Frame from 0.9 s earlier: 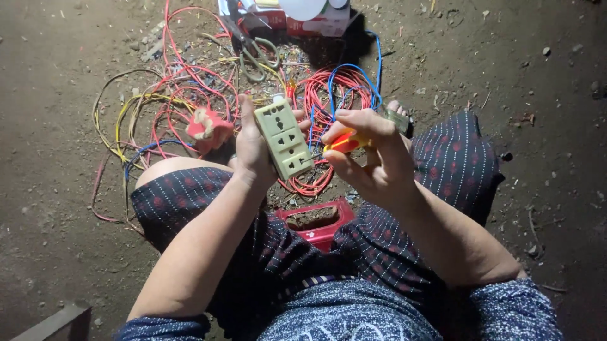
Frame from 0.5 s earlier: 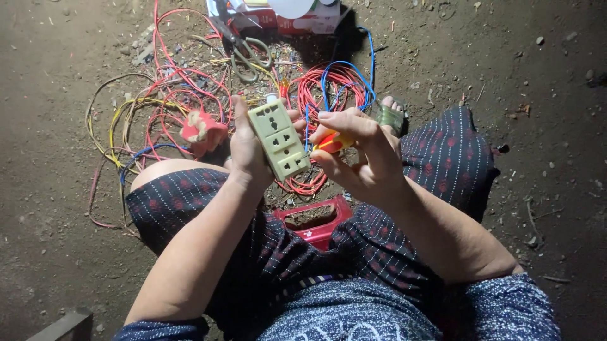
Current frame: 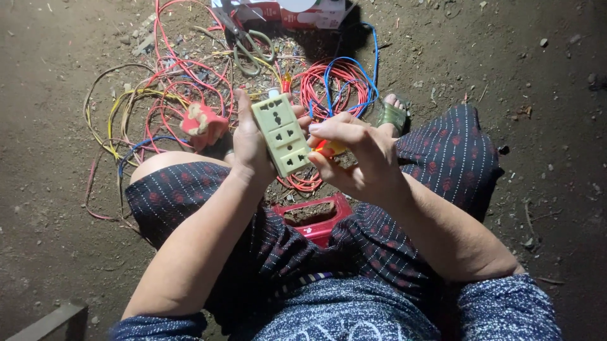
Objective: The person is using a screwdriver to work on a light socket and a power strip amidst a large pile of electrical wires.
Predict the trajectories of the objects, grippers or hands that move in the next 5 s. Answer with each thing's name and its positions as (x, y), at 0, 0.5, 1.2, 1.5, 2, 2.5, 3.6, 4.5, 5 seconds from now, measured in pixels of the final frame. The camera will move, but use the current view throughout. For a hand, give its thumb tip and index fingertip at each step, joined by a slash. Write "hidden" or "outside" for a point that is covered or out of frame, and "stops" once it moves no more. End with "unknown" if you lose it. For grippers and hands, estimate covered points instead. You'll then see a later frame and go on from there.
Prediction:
red and yellow screwdriver: (325, 147) (322, 145) (323, 148) (332, 153) (317, 151) (326, 156) (326, 164) (325, 163) (330, 161)
left hand: (232, 91)/(287, 96) (233, 90)/(284, 94) (231, 96)/(280, 99) (226, 95)/(276, 98) (229, 97)/(279, 100) (225, 94)/(274, 100) stops
right hand: (307, 151)/(309, 125) (304, 146)/(308, 127) (307, 151)/(308, 130) (310, 156)/(313, 136) (300, 155)/(306, 143) (302, 162)/(309, 150) (302, 164)/(310, 155) stops

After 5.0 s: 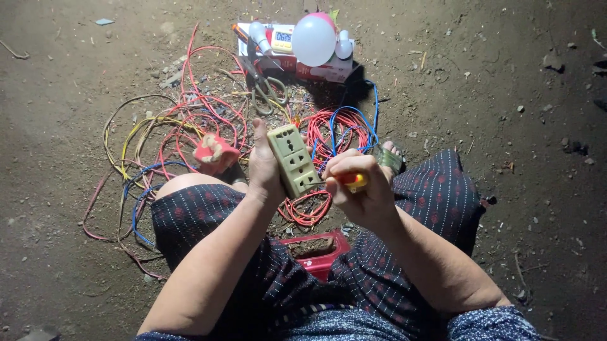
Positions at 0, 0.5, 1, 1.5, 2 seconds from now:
red and yellow screwdriver: (346, 179) (345, 179) (368, 168) (355, 168) (367, 164)
right hand: (326, 179)/(331, 173) (323, 179)/(328, 173) (354, 169)/(360, 159) (339, 168)/(346, 158) (350, 163)/(360, 154)

